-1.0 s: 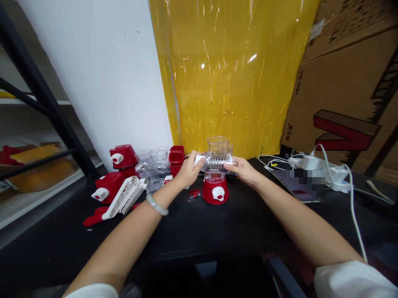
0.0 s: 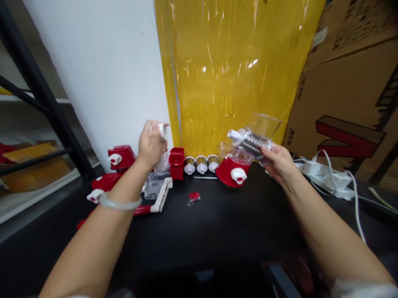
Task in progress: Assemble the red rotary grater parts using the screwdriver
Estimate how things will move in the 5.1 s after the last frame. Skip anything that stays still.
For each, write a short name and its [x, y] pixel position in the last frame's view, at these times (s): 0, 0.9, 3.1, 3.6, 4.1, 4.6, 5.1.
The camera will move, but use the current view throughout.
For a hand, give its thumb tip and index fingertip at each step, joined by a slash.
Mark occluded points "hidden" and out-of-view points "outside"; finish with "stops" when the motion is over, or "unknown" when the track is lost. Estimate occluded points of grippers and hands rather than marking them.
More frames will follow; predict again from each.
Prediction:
red grater base: [233, 171] [221, 195] stops
clear plastic grater housing: [254, 142] [224, 159] [224, 160] stops
metal grating drum: [250, 145] [224, 163] [197, 147] [197, 151] [200, 151] [195, 155] [195, 155]
white crank with red grip: [163, 149] [181, 199] [187, 193] stops
left hand: [154, 119]/[164, 126] [197, 176]/[189, 176] [202, 152]/[195, 150] [204, 155]/[198, 153] [204, 149]/[198, 148] [212, 198]/[215, 180] [216, 200]/[214, 182]
right hand: [258, 147]/[254, 142] [231, 168]/[228, 163] unknown

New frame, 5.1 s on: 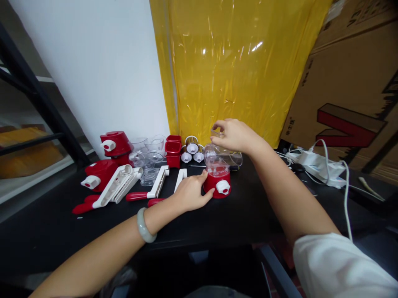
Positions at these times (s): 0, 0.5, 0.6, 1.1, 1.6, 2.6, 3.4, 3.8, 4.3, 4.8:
red grater base: [218, 185] [218, 183] [217, 182] [212, 177] [101, 150] hidden [92, 158] stops
clear plastic grater housing: [221, 152] [230, 145] [240, 146] [245, 146] [239, 148] [237, 149] [236, 149] [233, 143] stops
white crank with red grip: [178, 184] [178, 184] [178, 184] [178, 184] [178, 184] [178, 184] [178, 184] [178, 184] [173, 197] [172, 185]
black and yellow screwdriver: [203, 166] [203, 166] [203, 166] [203, 166] [203, 166] [203, 166] [203, 166] [203, 166] [217, 169] [216, 166]
left hand: [212, 190]/[210, 173] [212, 182]/[208, 163] [215, 181]/[210, 159] [216, 178]/[209, 157] [104, 141]/[95, 136] unknown
right hand: [212, 140]/[212, 133] [234, 132]/[231, 110] [243, 130]/[237, 112] [245, 141]/[241, 129] [239, 142]/[239, 134] [238, 143]/[243, 132] [239, 143]/[243, 134] [242, 140]/[248, 127] [222, 166]/[221, 165] [225, 168]/[224, 166]

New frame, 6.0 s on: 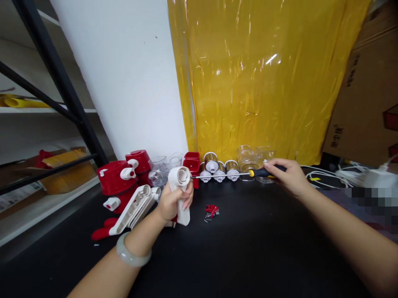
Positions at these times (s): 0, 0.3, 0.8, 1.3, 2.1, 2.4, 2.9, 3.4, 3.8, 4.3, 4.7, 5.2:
white crank with red grip: [182, 203] [184, 201] [185, 199] [192, 210] [194, 218] stops
black and yellow screwdriver: [251, 173] [250, 173] [249, 173] [244, 181] [245, 182] [244, 181] [245, 183] [245, 180] [243, 177] [244, 179] [244, 177] [245, 180]
left hand: [190, 193]/[188, 182] [194, 191]/[190, 178] [195, 192]/[191, 178] [203, 193]/[199, 182] [208, 195]/[202, 188] [207, 195]/[200, 189] [210, 194]/[202, 189] [206, 182]/[202, 189] stops
right hand: [262, 165]/[263, 171] [260, 165]/[262, 172] [258, 167]/[262, 171] [262, 163]/[257, 175] [258, 170]/[261, 180] [255, 171]/[261, 178] [259, 167]/[260, 181] [257, 169]/[263, 179] [256, 169]/[260, 171] [259, 165]/[260, 175] [258, 167]/[262, 173] [263, 166]/[263, 177]

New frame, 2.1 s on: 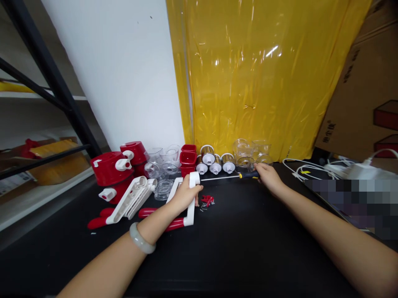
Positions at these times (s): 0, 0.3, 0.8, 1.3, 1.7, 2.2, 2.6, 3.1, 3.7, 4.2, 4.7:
left hand: [204, 187]/[198, 181] [203, 187]/[196, 182] [206, 187]/[198, 182] [202, 175]/[198, 181] [202, 174]/[198, 182] [200, 172]/[198, 183] [201, 173]/[199, 182] [201, 173]/[199, 181] [202, 175]/[199, 183] stops
right hand: [252, 164]/[255, 173] [250, 164]/[255, 171] [253, 161]/[254, 175] [251, 163]/[256, 173] [251, 162]/[255, 165] [254, 159]/[254, 169] [253, 161]/[256, 167] [258, 160]/[257, 171] [258, 170]/[257, 172] [258, 168]/[257, 173] [260, 171]/[258, 171]

